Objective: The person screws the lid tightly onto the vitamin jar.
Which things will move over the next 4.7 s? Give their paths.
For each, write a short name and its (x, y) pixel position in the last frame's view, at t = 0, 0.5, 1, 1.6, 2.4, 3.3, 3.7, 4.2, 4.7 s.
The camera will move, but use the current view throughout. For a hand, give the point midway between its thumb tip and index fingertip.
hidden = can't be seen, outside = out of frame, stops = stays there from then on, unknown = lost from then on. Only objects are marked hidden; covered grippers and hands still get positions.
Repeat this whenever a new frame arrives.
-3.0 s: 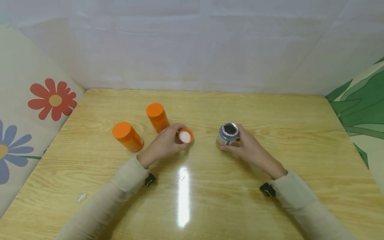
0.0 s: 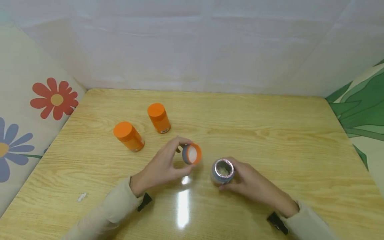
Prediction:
gray vitamin jar: (222, 172) (221, 177) (221, 179) (219, 180) (220, 183) stops
gray lid with orange inner rim: (191, 154) (193, 159) (194, 161) (199, 167) (209, 172) (218, 177) (219, 179) stops
left hand: (194, 157) (196, 162) (197, 165) (203, 171) (215, 177) (226, 183) (228, 184) stops
right hand: (219, 178) (218, 183) (217, 185) (216, 187) (214, 188) (214, 186) stops

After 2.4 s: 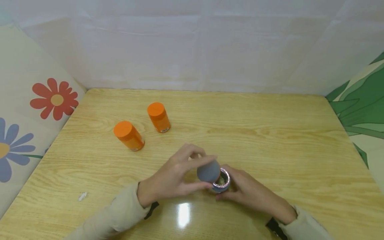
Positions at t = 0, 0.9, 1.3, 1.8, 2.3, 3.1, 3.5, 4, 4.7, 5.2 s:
gray lid with orange inner rim: (209, 171) (218, 175) (219, 177) stops
left hand: (215, 175) (226, 181) (228, 182) stops

